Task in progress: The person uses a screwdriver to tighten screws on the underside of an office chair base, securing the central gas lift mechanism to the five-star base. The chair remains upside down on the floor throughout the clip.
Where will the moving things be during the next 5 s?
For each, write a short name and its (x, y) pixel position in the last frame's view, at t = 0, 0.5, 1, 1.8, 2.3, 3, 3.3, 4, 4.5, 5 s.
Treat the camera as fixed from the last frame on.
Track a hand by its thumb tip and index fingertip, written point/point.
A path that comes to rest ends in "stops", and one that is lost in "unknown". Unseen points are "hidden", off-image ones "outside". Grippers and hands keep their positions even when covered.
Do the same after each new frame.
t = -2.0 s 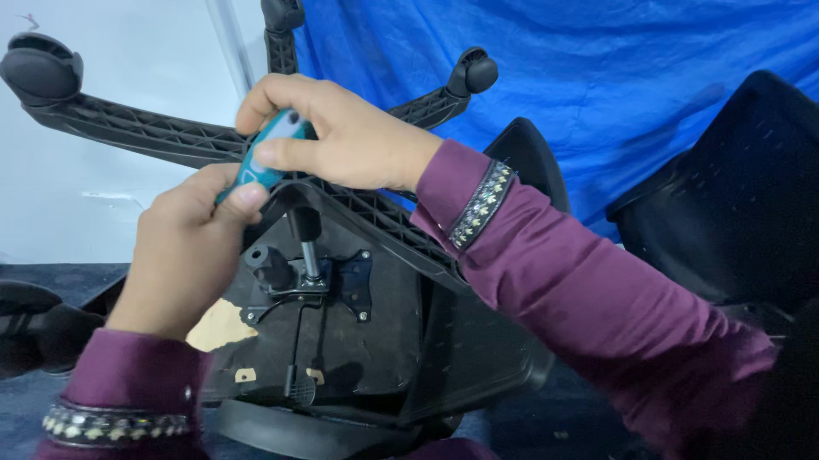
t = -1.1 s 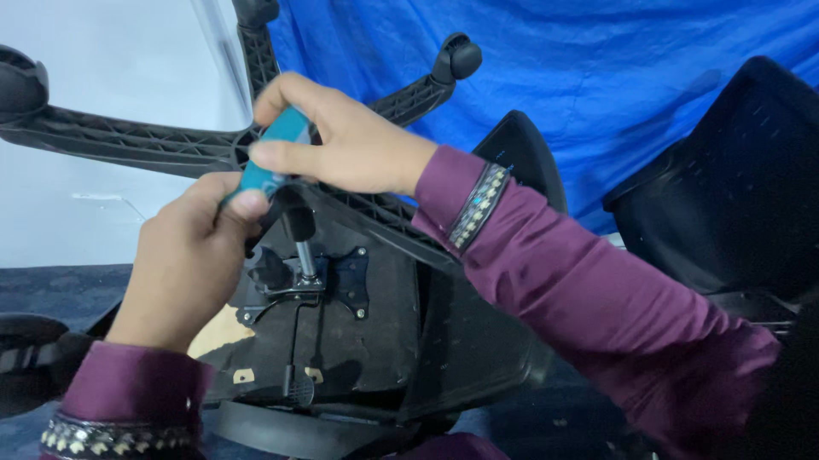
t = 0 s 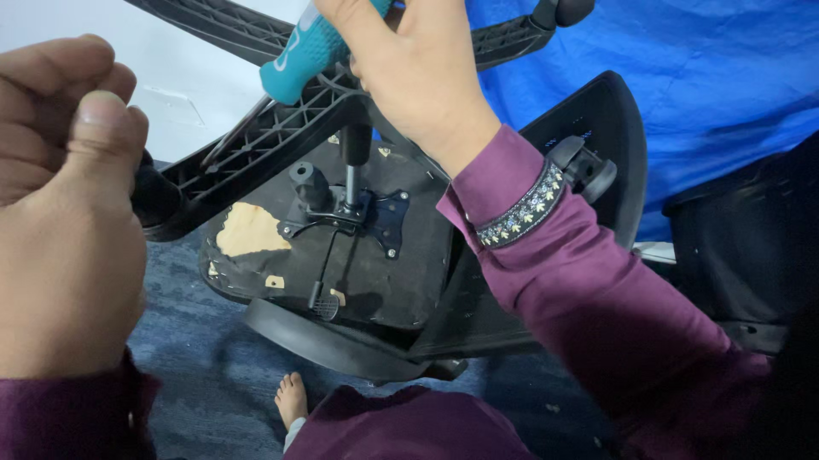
teal-handled screwdriver: (301, 61) (279, 63) (240, 82) (244, 73) (235, 70) (219, 79) (202, 57) (224, 57) (245, 66) (247, 91)
left hand: (117, 101)/(97, 61) (223, 125)/(186, 59) (257, 121)/(227, 88) (229, 115)/(220, 90) (230, 110)/(220, 83) (257, 115)/(203, 58) (224, 90)/(192, 64) (195, 79)/(202, 66) (210, 92)/(214, 77) (236, 111)/(234, 86)
right hand: outside/(338, 10) (274, 14)/outside (244, 68)/(254, 9) (239, 68)/(230, 27) (243, 78)/(217, 24) (237, 82)/(206, 13) (198, 78)/(207, 11) (208, 74)/(210, 33) (202, 72)/(236, 55) (250, 100)/(244, 61)

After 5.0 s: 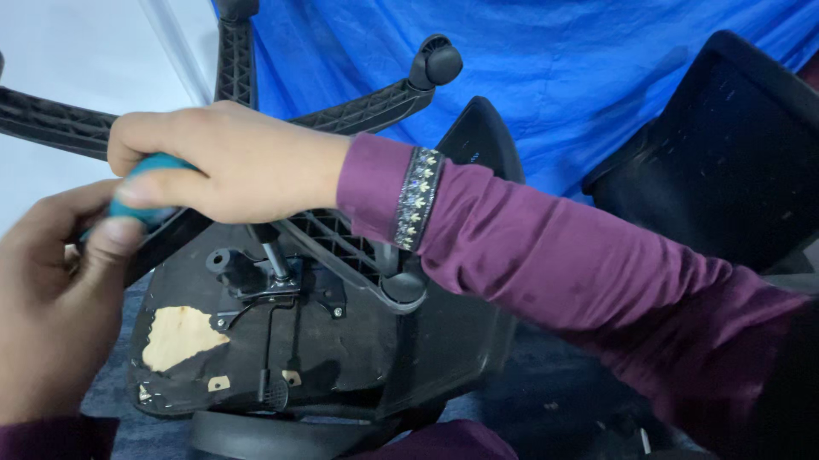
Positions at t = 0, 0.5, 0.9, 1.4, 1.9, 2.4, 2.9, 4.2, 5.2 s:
teal-handled screwdriver: (138, 198) (129, 206) (119, 204) (110, 202) (103, 208) (114, 205) (120, 182) (119, 194) (213, 136)
black five-star chair base with casters: (238, 164) (238, 164) (238, 164) (238, 164) (238, 164) (238, 164) (238, 164) (238, 164) (219, 148)
left hand: (133, 218)/(128, 195) (153, 221)/(118, 192) (168, 224)/(113, 178) (150, 217)/(106, 176) (135, 216)/(94, 184) (148, 216)/(100, 179) (106, 202)/(87, 190) (132, 215)/(115, 189) (67, 273)/(16, 213)
right hand: (139, 207)/(126, 174) (125, 189)/(138, 177) (123, 195)/(116, 162) (119, 192)/(124, 150) (95, 195)/(114, 159) (108, 205)/(109, 167) (94, 190)/(86, 161) (119, 218)/(116, 162) unknown

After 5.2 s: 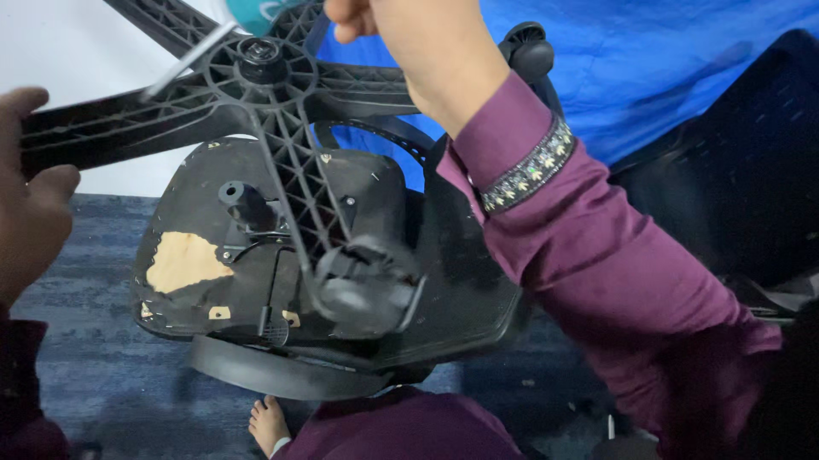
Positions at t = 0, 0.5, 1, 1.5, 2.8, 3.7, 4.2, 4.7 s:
teal-handled screwdriver: (261, 49) (306, 31) (306, 43) (291, 64) (173, 72) (137, 90) (52, 80) (7, 56)
black five-star chair base with casters: (261, 66) (268, 62) (262, 56) (273, 64) (279, 59) (279, 59) (306, 92) (311, 81)
left hand: (84, 170)/(38, 95) (352, 377)/(321, 256) (361, 340)/(320, 249) (196, 301)/(168, 244) (194, 133)/(131, 44) (194, 124)/(151, 92) (136, 120)/(129, 99) (94, 87)/(61, 72)

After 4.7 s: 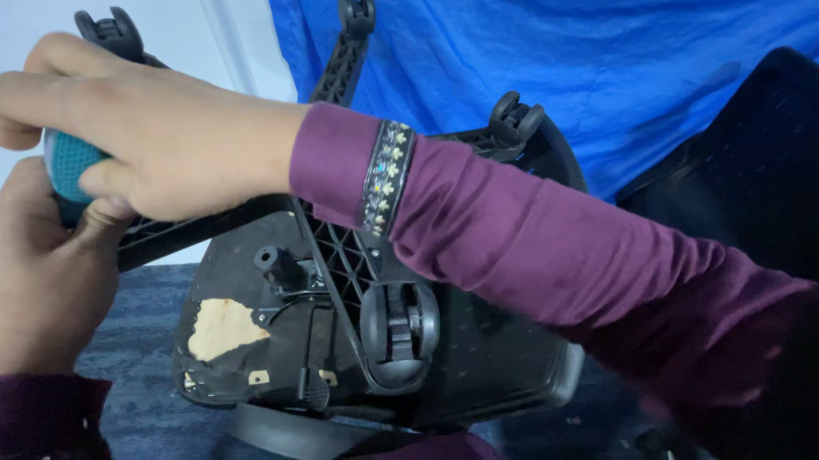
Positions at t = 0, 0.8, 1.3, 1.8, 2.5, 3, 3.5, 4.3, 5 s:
teal-handled screwdriver: (72, 172) (89, 167) (100, 173) (103, 172) (113, 157) (110, 172) (88, 123) (99, 134) (78, 173)
black five-star chair base with casters: (305, 156) (305, 156) (305, 156) (305, 156) (305, 156) (305, 156) (305, 156) (315, 157) (336, 171)
left hand: (136, 184)/(112, 175) (93, 190)/(116, 179) (60, 181)/(126, 204) (52, 171)/(127, 208) (56, 173)/(127, 210) (58, 185)/(129, 200) (111, 196)/(143, 210) (120, 185)/(130, 187) (113, 197)/(119, 188)
right hand: (94, 184)/(25, 136) (53, 170)/(50, 109) (62, 153)/(65, 98) (84, 157)/(72, 103) (80, 158)/(82, 97) (64, 148)/(93, 97) (132, 107)/(139, 112) (97, 132)/(51, 65) (56, 158)/(26, 87)

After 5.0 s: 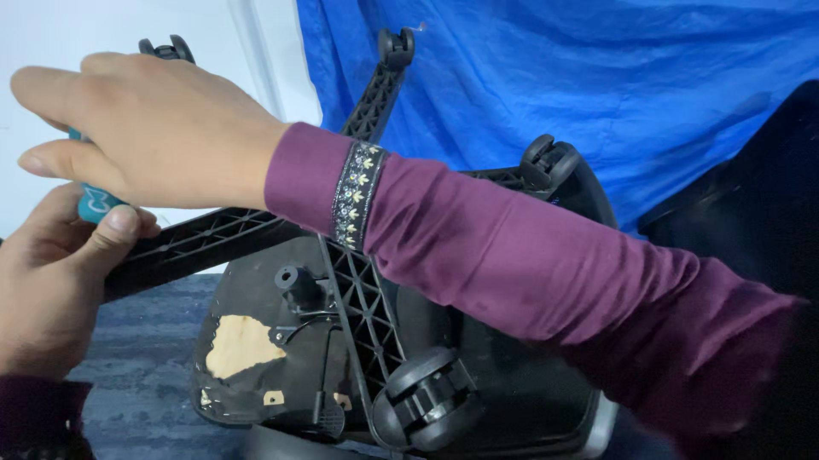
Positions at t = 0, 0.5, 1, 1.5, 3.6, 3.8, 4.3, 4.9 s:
teal-handled screwdriver: (93, 192) (91, 201) (93, 184) (106, 176) (172, 141) (172, 173) (169, 176) (147, 188)
black five-star chair base with casters: (335, 194) (319, 186) stops
left hand: (125, 214)/(133, 205) (111, 213)/(125, 206) (101, 206)/(123, 207) (110, 206)/(124, 204) (129, 240)/(116, 246) (167, 229)/(130, 196) (179, 213)/(176, 210) (185, 224)/(166, 217)
right hand: (73, 179)/(51, 114) (74, 167)/(53, 119) (85, 163)/(64, 138) (53, 136)/(82, 123) (202, 123)/(218, 121) (168, 145)/(195, 137) (157, 160)/(151, 102) (114, 175)/(138, 127)

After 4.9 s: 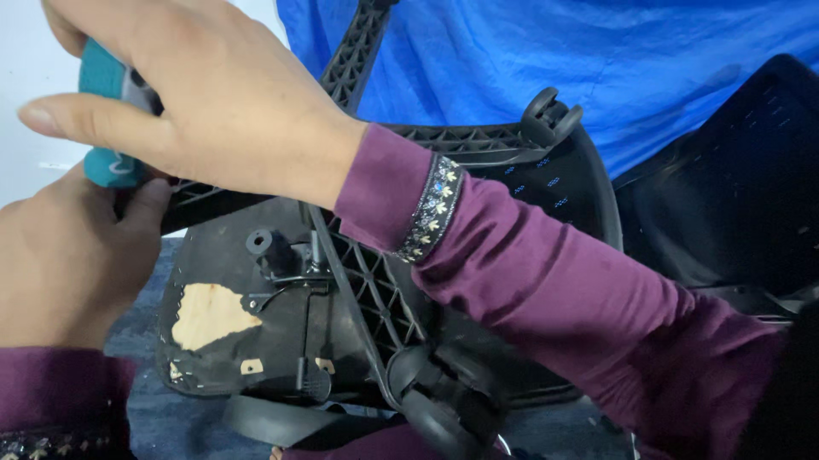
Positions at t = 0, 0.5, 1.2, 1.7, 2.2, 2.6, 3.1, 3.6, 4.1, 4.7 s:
teal-handled screwdriver: (115, 138) (128, 132) (139, 118) (143, 139) (125, 144) (120, 132) (136, 127) (124, 95) (115, 131) (113, 135)
left hand: (160, 182)/(136, 175) (93, 196)/(92, 158) (69, 178)/(67, 123) (161, 176)/(151, 172) (149, 178)/(127, 180) (145, 177)/(123, 176) (74, 228)/outside (45, 224)/outside (146, 168)/(137, 160) (144, 172)/(150, 178)
right hand: (80, 118)/(104, 58) (128, 121)/(90, 55) (127, 103)/(141, 62) (111, 112)/(112, 76) (118, 124)/(102, 75) (88, 107)/(99, 43) (98, 87)/(149, 56) (108, 31)/(150, 47) (60, 86)/(81, 59) (54, 97)/(83, 61)

